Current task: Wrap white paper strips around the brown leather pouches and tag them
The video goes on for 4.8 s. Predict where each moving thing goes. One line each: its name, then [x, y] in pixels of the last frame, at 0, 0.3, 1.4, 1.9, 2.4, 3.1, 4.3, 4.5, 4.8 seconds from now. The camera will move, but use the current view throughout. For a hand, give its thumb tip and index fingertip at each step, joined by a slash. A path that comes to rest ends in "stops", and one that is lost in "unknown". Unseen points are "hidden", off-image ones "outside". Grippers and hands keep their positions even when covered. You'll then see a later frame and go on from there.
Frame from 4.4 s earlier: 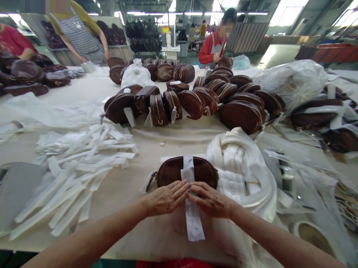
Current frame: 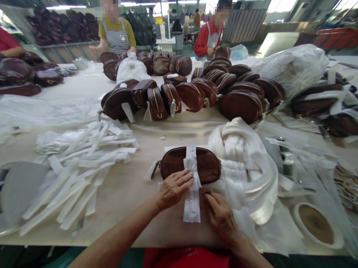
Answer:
white paper strip: [191, 183] [192, 183] [193, 182] [193, 180] [193, 174] [193, 169] [192, 168] stops
right hand: [212, 203]/[203, 195] [207, 202]/[198, 193] [209, 201]/[207, 200] [202, 197]/[198, 201] [200, 217]/[194, 220] [205, 202]/[200, 203] [195, 151]/[187, 151] [191, 151]/[184, 151] [196, 155]/[187, 151]

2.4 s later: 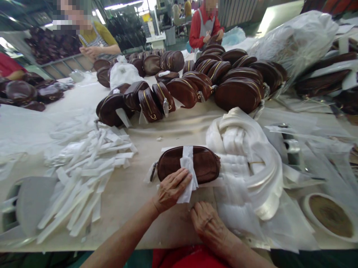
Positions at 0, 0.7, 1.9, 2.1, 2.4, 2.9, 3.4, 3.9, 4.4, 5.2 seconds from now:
white paper strip: [188, 173] [188, 169] [188, 167] [187, 167] [185, 167] [184, 164] [185, 165] [186, 165] [187, 166] [187, 170]
left hand: [183, 185]/[192, 177] [185, 189]/[193, 182] [185, 188]/[192, 181] [186, 187]/[192, 180] [186, 189]/[192, 182] [184, 190]/[189, 183] [190, 187]/[190, 184] [193, 188]/[195, 182] [191, 189]/[195, 182] [192, 185]/[195, 181]
right hand: [200, 217]/[193, 221] [202, 202]/[197, 203] [190, 150]/[183, 150] [186, 149]/[180, 151] [191, 153]/[182, 150] [199, 192]/[190, 191] [200, 191]/[192, 191] [201, 190]/[192, 190] [211, 209]/[196, 201] [200, 217]/[192, 222]

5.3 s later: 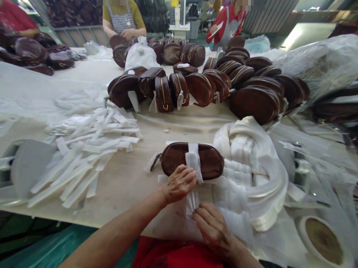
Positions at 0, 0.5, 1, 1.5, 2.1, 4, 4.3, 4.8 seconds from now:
white paper strip: [194, 167] [193, 166] [192, 160] stops
left hand: [196, 181]/[199, 179] [191, 184]/[198, 179] [191, 188]/[191, 186] [196, 177]/[197, 170] [200, 178]/[198, 169] [202, 180]/[197, 170] stops
right hand: [201, 219]/[191, 224] [203, 199]/[195, 205] [196, 157]/[195, 162] [194, 157]/[195, 162] [195, 151]/[196, 157] [250, 197]/[246, 198] [197, 153]/[199, 157] [194, 150]/[195, 145]

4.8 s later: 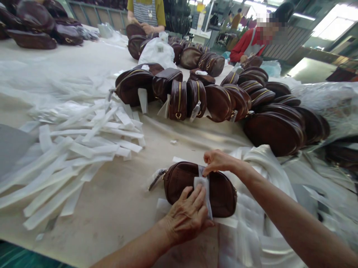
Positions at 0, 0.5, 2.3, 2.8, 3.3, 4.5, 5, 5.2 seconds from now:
brown leather pouch: [200, 190] [201, 192] hidden hidden [206, 197] [186, 192] stops
white paper strip: [202, 186] [206, 189] hidden hidden [224, 211] [179, 198] stops
brown hang tag with string: hidden hidden hidden outside outside [162, 167] [158, 167] [157, 166]
right hand: [203, 174]/[205, 167] [209, 201]/[197, 191] outside outside outside [163, 163]/[165, 168] [163, 169]/[162, 175] [162, 168]/[162, 174]

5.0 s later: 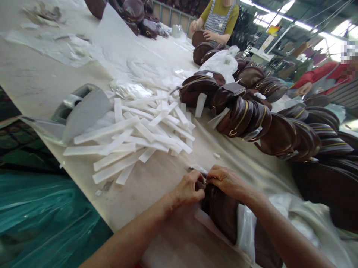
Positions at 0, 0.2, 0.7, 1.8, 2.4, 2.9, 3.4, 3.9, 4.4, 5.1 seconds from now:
brown leather pouch: [239, 223] [239, 222] [237, 220] [237, 220] [237, 220] [237, 220] [237, 220] [237, 220] [237, 220] [232, 213]
white paper strip: [246, 231] [246, 230] [244, 229] [244, 229] [244, 229] [244, 229] [244, 229] [244, 229] [244, 229] [238, 222]
brown hang tag with string: [206, 176] [205, 176] [202, 174] [209, 164] [209, 176] [208, 169] [205, 167] [213, 171] [211, 169] [198, 174]
left hand: [202, 191]/[204, 184] [204, 189]/[202, 186] [198, 173]/[196, 177] [209, 178]/[206, 180] [201, 173]/[200, 174] [198, 168]/[195, 168] [197, 166]/[197, 167] [201, 172]/[201, 164] [207, 173]/[205, 162] [202, 165]/[197, 165]
right hand: [210, 181]/[207, 186] [210, 180]/[207, 185] [207, 177]/[203, 181] [205, 177]/[205, 181] [214, 177]/[207, 180] [208, 165]/[211, 168] [204, 168]/[204, 164] [217, 176]/[218, 177] [213, 175]/[209, 172] [201, 168]/[203, 157]

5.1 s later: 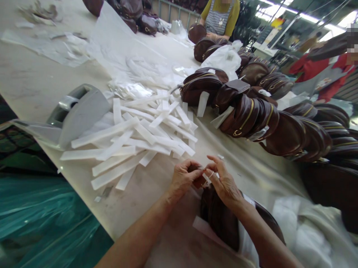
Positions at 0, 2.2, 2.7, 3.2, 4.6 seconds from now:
brown leather pouch: [332, 195] [332, 195] [352, 210] outside [250, 252]
right hand: [205, 173]/[206, 160] outside outside outside outside

